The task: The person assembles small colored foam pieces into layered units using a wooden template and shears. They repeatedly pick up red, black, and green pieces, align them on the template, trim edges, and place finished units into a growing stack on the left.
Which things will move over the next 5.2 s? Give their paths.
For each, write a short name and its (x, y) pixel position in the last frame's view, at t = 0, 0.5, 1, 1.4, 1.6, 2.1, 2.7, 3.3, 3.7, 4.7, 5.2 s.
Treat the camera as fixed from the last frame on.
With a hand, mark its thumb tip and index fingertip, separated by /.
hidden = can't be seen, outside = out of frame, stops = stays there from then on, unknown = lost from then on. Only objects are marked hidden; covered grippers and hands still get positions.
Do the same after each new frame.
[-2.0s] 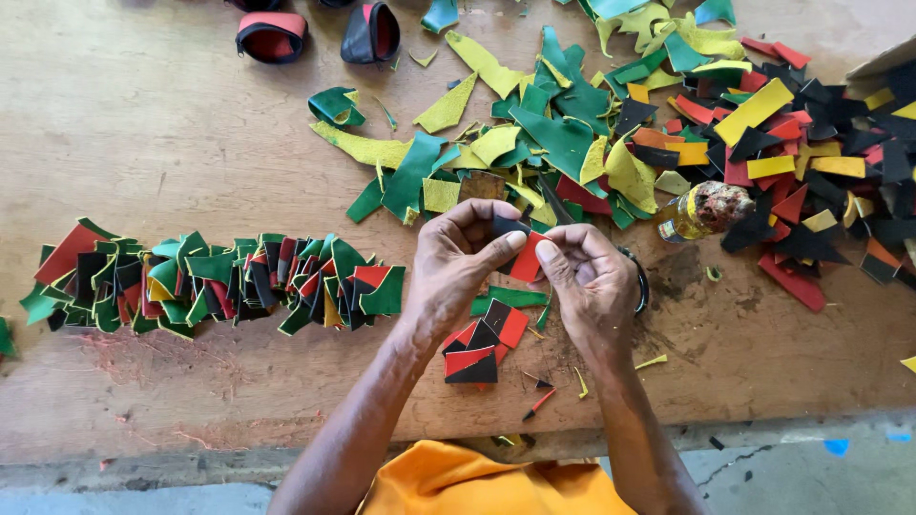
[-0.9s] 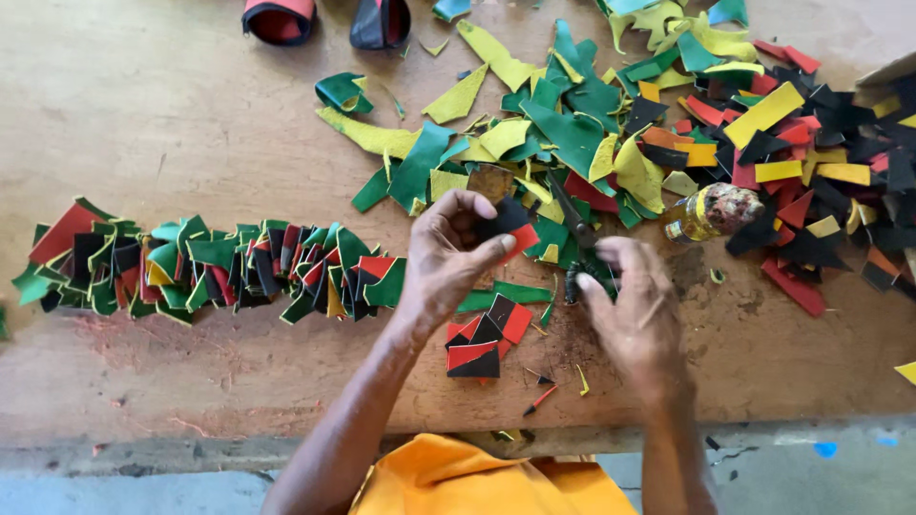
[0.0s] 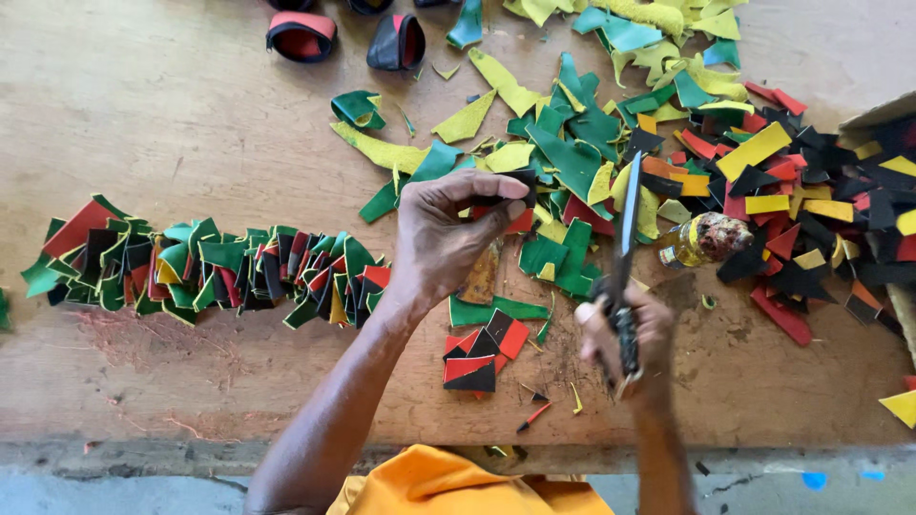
red and black foam piece: (515, 200) (537, 205) (537, 208) (525, 195) (529, 183) (529, 181) (533, 188) (536, 188) (536, 189) (535, 200) (539, 203)
black-handled shears: (620, 279) (576, 267) (623, 214) (580, 258) (545, 285) (541, 291) (540, 296) (543, 295) (543, 295) (545, 287) (546, 287)
left hand: (518, 206)/(524, 188) (536, 215)/(542, 193) (540, 223)/(547, 206) (528, 204)/(532, 187) (532, 195)/(535, 177) (534, 191)/(536, 171) (538, 199)/(542, 173) (539, 199)/(545, 174) (540, 199)/(545, 175) (543, 206)/(551, 181) (546, 210)/(553, 184)
right hand: (580, 307)/(588, 300) (530, 290)/(537, 288) (551, 241)/(577, 233) (540, 277)/(543, 271) (513, 318)/(518, 305) (506, 320)/(515, 311) (511, 313)/(520, 314) (513, 316)/(522, 317) (515, 313)/(521, 314) (514, 308)/(521, 315) (518, 304)/(520, 310)

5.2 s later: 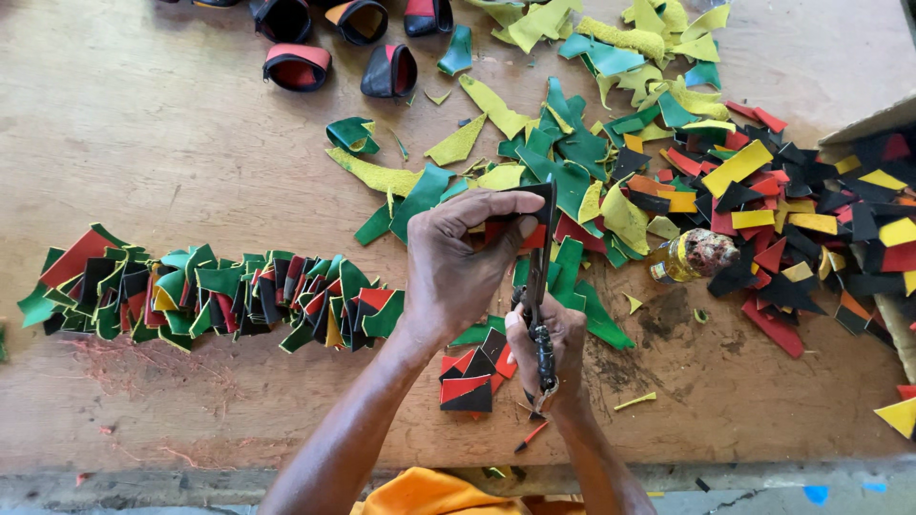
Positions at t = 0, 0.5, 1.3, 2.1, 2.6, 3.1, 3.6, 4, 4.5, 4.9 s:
red and black foam piece: (525, 216) (527, 218) (468, 259) (467, 274) (477, 268) (479, 267) (480, 266) (478, 267) (469, 267) (434, 240)
black-handled shears: (537, 298) (536, 297) (611, 264) (600, 279) stops
brown wooden template: (479, 294) (479, 294) (479, 294) (478, 267) (485, 261) (487, 261) (487, 260) (488, 260) (481, 261) (448, 232)
left hand: (532, 222)/(539, 198) (534, 223)/(537, 201) (479, 260)/(471, 226) (465, 279)/(452, 239) (467, 265)/(459, 234) (459, 248)/(456, 229) (471, 271)/(452, 246) (469, 273)/(475, 264) (463, 271)/(458, 238) (426, 244)/(409, 235)
right hand: (509, 315)/(512, 321) (508, 312)/(513, 324) (598, 295)/(619, 300) (492, 275)/(496, 255) (488, 266)/(500, 256) (494, 263)/(503, 255) (495, 261)/(507, 258) (491, 260)/(507, 264) (494, 262)/(501, 255) (593, 256)/(592, 248)

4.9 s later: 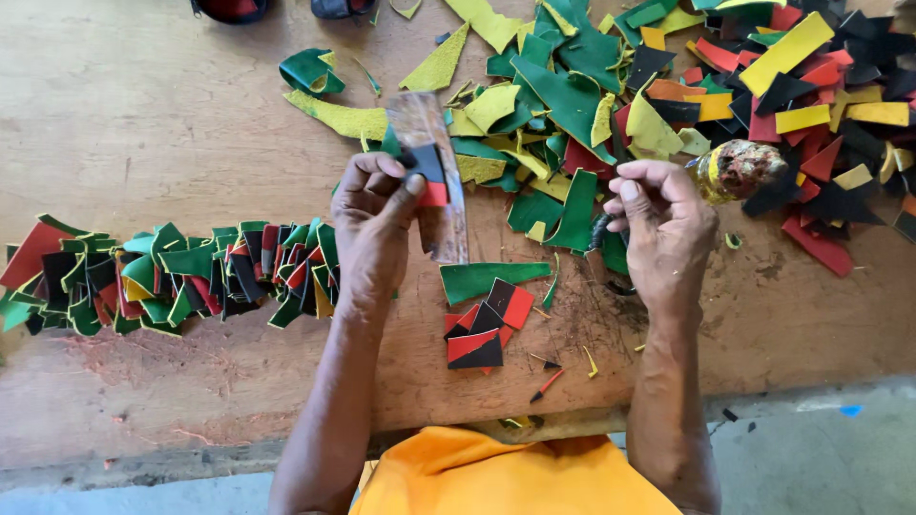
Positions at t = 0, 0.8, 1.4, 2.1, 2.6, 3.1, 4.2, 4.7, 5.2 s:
red and black foam piece: (426, 175) (457, 180) (462, 197) (474, 202) (462, 200) (463, 205) (476, 205) stops
brown wooden template: (429, 177) (463, 184) (470, 201) (479, 207) (475, 206) (474, 210) (488, 208) stops
green foam piece with yellow back: (534, 216) (534, 216) (520, 221) (538, 222) (494, 215) (496, 208) (514, 205) stops
left hand: (418, 180)/(396, 171) (453, 183)/(456, 175) (459, 198)/(464, 187) (473, 210)/(473, 187) (478, 211)/(471, 183) (479, 217)/(470, 187) (474, 212)/(475, 187) (478, 214)/(465, 160) (482, 217)/(466, 162)
right hand: (626, 179)/(624, 168) (528, 250)/(541, 232) (527, 264)/(531, 230) (533, 250)/(544, 189) (508, 241)/(513, 176) (512, 227)/(515, 185) (522, 208)/(528, 174) stops

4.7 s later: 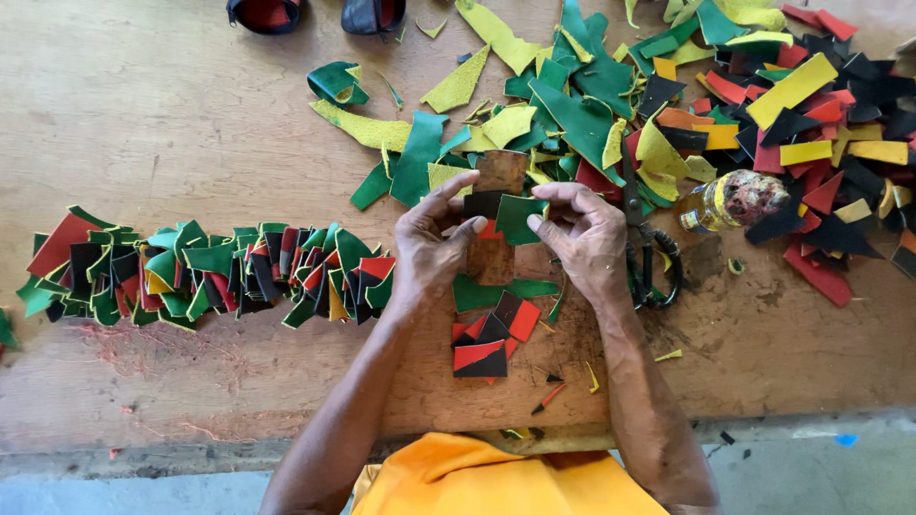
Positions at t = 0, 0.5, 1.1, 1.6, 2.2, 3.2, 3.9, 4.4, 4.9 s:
red and black foam piece: (484, 213) (482, 212) (479, 213) (479, 213) (480, 209) (482, 218) (483, 232) stops
black-handled shears: (637, 226) (637, 226) (637, 226) (637, 226) (637, 226) (637, 226) (637, 226) (658, 225) (570, 282)
brown wooden template: (495, 217) (495, 217) (494, 221) (491, 221) (495, 221) (497, 231) (469, 262) stops
green foam piece with yellow back: (521, 219) (517, 216) (517, 217) (518, 214) (521, 213) (521, 219) (523, 203) (500, 199) (506, 178)
left hand: (485, 223)/(474, 171) (489, 226)/(476, 174) (494, 225)/(478, 178) (490, 221)/(478, 177) (493, 222)/(479, 177) (495, 227)/(482, 176) (528, 223)/(508, 219) (490, 203)/(471, 174) (489, 167)/(497, 150)
right hand: (531, 221)/(540, 193) (528, 219)/(538, 191) (532, 212)/(535, 191) (543, 204)/(537, 184) (531, 219)/(542, 186) (529, 220)/(535, 194) (537, 246)/(554, 211) (658, 256)/(676, 239) (543, 326)/(546, 303)

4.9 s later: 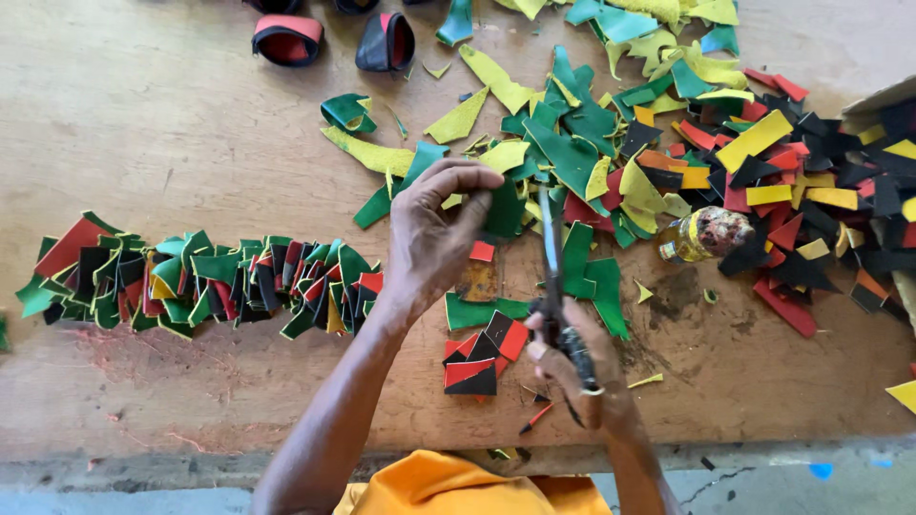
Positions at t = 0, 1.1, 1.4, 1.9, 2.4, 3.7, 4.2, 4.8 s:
red and black foam piece: (481, 249) (481, 249) (481, 249) (481, 249) (481, 249) (478, 244) (477, 232) (472, 232)
black-handled shears: (555, 308) (533, 309) (534, 309) (533, 303) (548, 292) (618, 258) stops
brown wooden template: (481, 255) (481, 255) (481, 255) (481, 255) (481, 255) (487, 243) (478, 232) (474, 233)
green foam piece with yellow back: (499, 209) (509, 200) (510, 200) (512, 201) (535, 221) (540, 252) (514, 233) (510, 237)
left hand: (485, 198)/(493, 184) (513, 217)/(511, 173) (515, 217)/(513, 171) (516, 216)/(514, 171) (537, 238)/(543, 193) (474, 249)/(459, 230) (467, 228)/(454, 213) (478, 243)/(466, 212)
right hand: (532, 348)/(534, 327) (509, 335)/(517, 336) (514, 330)/(519, 333) (511, 327)/(519, 334) (523, 311)/(526, 316) (546, 254)/(556, 245) (511, 238)/(518, 219) (506, 239)/(510, 216)

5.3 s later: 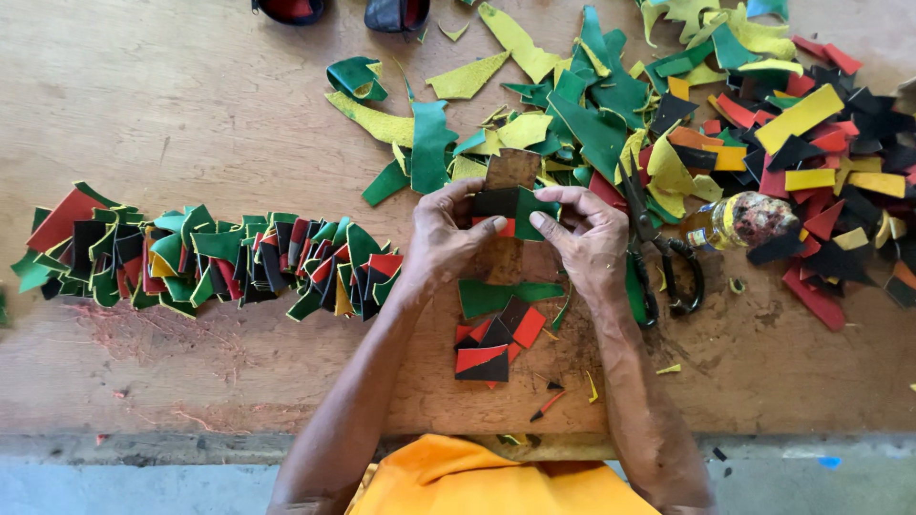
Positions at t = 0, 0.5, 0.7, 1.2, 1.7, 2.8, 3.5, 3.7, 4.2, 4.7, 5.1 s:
red and black foam piece: (494, 210) (492, 214) (492, 213) (475, 212) (483, 220) (496, 220) (491, 218) (497, 226) (428, 269) (400, 278) (402, 271)
green foam piece with yellow back: (535, 213) (535, 217) (535, 216) (520, 217) (531, 225) (534, 229) (534, 226) (534, 227) (541, 220) (422, 275) (408, 286)
left hand: (501, 223)/(490, 184) (503, 225)/(489, 188) (504, 224)/(492, 192) (504, 222)/(471, 193) (514, 231)/(493, 194) (520, 233)/(488, 211) (512, 229)/(482, 212) (510, 217)/(503, 207) (421, 254)/(425, 244) (383, 275)/(396, 246) (389, 269)/(383, 237)
right hand: (535, 219)/(542, 196) (533, 222)/(542, 199) (533, 224)/(542, 198) (585, 197)/(559, 193) (537, 230)/(551, 200) (545, 220)/(546, 205) (533, 223)/(538, 204) (534, 221)/(543, 208) (547, 233)/(567, 196) (430, 287)/(400, 257) (410, 292)/(388, 250)

